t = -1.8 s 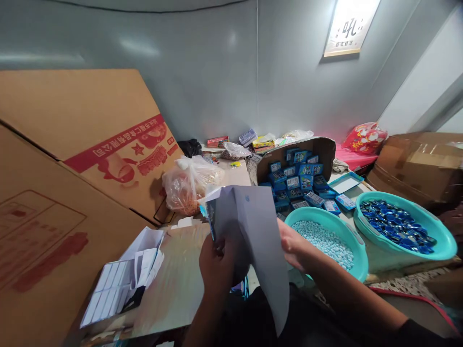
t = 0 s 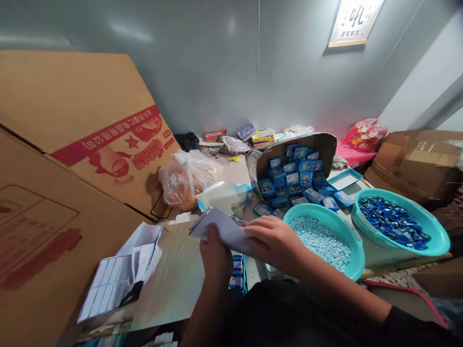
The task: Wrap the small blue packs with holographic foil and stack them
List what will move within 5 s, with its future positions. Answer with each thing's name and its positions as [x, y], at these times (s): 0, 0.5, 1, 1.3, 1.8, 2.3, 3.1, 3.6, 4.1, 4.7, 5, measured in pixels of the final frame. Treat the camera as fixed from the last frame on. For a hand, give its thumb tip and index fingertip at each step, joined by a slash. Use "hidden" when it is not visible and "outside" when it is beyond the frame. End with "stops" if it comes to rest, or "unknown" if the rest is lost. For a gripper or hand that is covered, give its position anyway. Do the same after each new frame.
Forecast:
holographic foil sticker sheet: [221, 227] [226, 233] [230, 242] [226, 231] [233, 274] [224, 282] [209, 265] [212, 255] [214, 249] [214, 241] [214, 235]
left hand: [209, 221]/[221, 217] [225, 229]/[220, 224] [237, 248]/[247, 238] [238, 250]/[242, 229] [224, 269]/[228, 248] [221, 276]/[221, 260] [221, 275]/[214, 255] [224, 273]/[225, 260] [223, 263]/[228, 253] [224, 258]/[225, 248] [220, 252]/[225, 242]
right hand: [245, 241]/[238, 236] [251, 243]/[251, 241] [277, 210]/[248, 225] [260, 241]/[253, 231] [249, 261]/[243, 257] [243, 265]/[238, 261] [228, 251]/[223, 247] [230, 248]/[222, 240] [230, 241]/[224, 233] [228, 238]/[224, 229] [228, 233]/[226, 226]

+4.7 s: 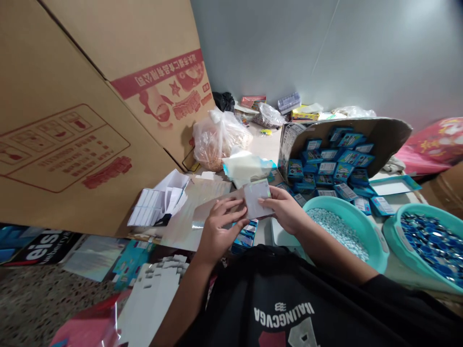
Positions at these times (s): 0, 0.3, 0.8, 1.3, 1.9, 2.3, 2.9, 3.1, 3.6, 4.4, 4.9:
holographic foil sticker sheet: [248, 199] [249, 195] [225, 175] [213, 171] [234, 220] [235, 215] [203, 208] [199, 196] [193, 202] stops
left hand: [246, 219]/[249, 211] [243, 212]/[249, 205] [223, 205]/[215, 197] [230, 199]/[229, 196] [233, 215]/[234, 205] [230, 210]/[231, 201] [195, 215]/[191, 212] [213, 204]/[213, 199] [250, 205]/[251, 207] [252, 200]/[250, 201] [251, 204]/[248, 207]
right hand: [256, 202]/[252, 194] [256, 198]/[255, 191] [257, 195]/[259, 185] [245, 205]/[248, 196] [235, 210]/[225, 206] [238, 218]/[233, 217] [278, 204]/[275, 189] [266, 212]/[255, 190] [253, 214]/[249, 192] [258, 205]/[258, 195] [259, 208]/[260, 201]

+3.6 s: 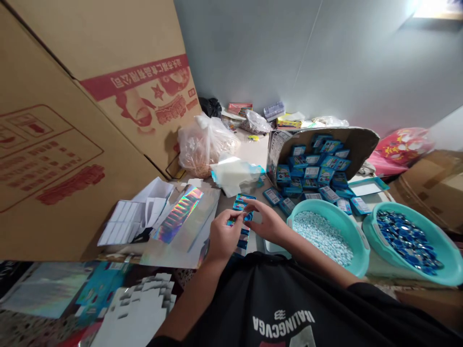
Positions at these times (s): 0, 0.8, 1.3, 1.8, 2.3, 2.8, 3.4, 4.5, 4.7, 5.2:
holographic foil sticker sheet: [179, 214] [179, 214] [179, 214] [179, 214] [179, 214] [179, 214] [174, 184] [273, 185] [275, 197] [270, 210]
left hand: [243, 214]/[243, 215] [243, 208]/[241, 209] [242, 212]/[240, 215] [242, 213]/[240, 214] [242, 212]/[240, 214] [239, 209]/[231, 198] [161, 209]/[155, 210] [269, 215]/[247, 186] [272, 224]/[266, 200] [251, 227]/[247, 211]
right hand: [246, 223]/[241, 200] [250, 213]/[250, 202] [251, 216]/[252, 208] [251, 216]/[252, 207] [251, 216]/[254, 204] [250, 216]/[248, 216] [279, 205]/[279, 196] [288, 214]/[275, 201] [279, 212]/[280, 216] [273, 218]/[264, 211]

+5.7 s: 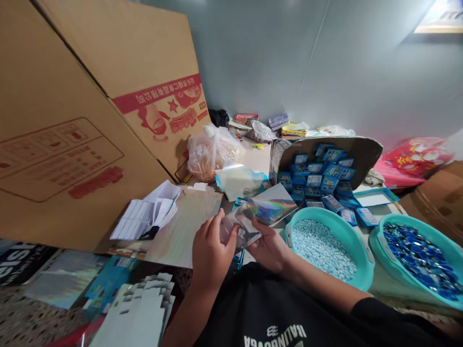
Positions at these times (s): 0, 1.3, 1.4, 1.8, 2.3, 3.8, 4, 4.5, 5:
holographic foil sticker sheet: [259, 213] [260, 218] [260, 218] [264, 216] [306, 224] [319, 230] stops
small holographic foil strip: hidden hidden hidden hidden [220, 223] [247, 218] [251, 226] [238, 234] [242, 228]
left hand: [236, 227]/[226, 211] [236, 226]/[238, 218] [237, 228]/[240, 223] [244, 241]/[249, 242] [227, 223]/[216, 213] [238, 220]/[232, 210] [249, 225]/[250, 219] [236, 236]/[239, 237] [242, 235]/[241, 239]
right hand: [251, 216]/[244, 213] [255, 216]/[249, 215] [256, 216]/[251, 214] [262, 213]/[257, 212] [305, 212]/[306, 211] [259, 217]/[260, 222] [254, 224]/[257, 230] [241, 231]/[245, 237] [243, 228]/[243, 224]

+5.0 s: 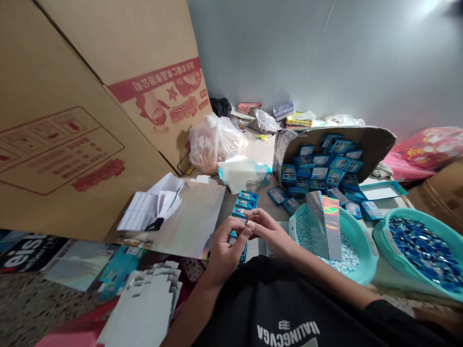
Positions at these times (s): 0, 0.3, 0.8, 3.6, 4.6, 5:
holographic foil sticker sheet: [324, 225] [324, 225] [324, 225] [345, 204] [414, 233] [414, 233]
small holographic foil strip: [247, 223] [256, 221] [262, 217] hidden [401, 252] [395, 253]
left hand: [247, 230]/[246, 234] [255, 227]/[258, 228] [260, 218]/[261, 219] [331, 209]/[316, 198] [413, 259]/[399, 254] [403, 253]/[384, 249]
right hand: [249, 223]/[248, 218] [259, 220]/[258, 218] [266, 218]/[266, 224] [371, 261]/[368, 267] [400, 255]/[398, 257] [404, 258]/[395, 252]

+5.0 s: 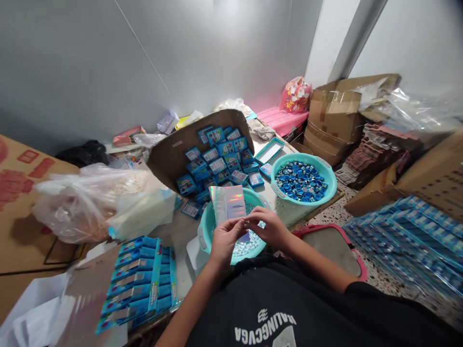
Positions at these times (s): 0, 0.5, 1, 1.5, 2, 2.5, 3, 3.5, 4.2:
holographic foil sticker sheet: [229, 206] [229, 206] [229, 216] [210, 203] [172, 206] [167, 208] [173, 201] [181, 203] [137, 251]
left hand: [245, 221]/[246, 219] [253, 236]/[257, 228] [227, 235]/[214, 219] [194, 229]/[196, 226] [155, 235]/[163, 233] [151, 236]/[158, 242] [157, 227]/[163, 232] [156, 229]/[166, 230] [135, 279]/[121, 265]
right hand: [246, 225]/[243, 223] [261, 230]/[251, 229] [285, 227]/[283, 226] [276, 221]/[274, 221] [271, 223]/[270, 222] [273, 233]/[270, 230] [278, 223]/[274, 220] [241, 209]/[242, 198] [147, 242]/[153, 240]

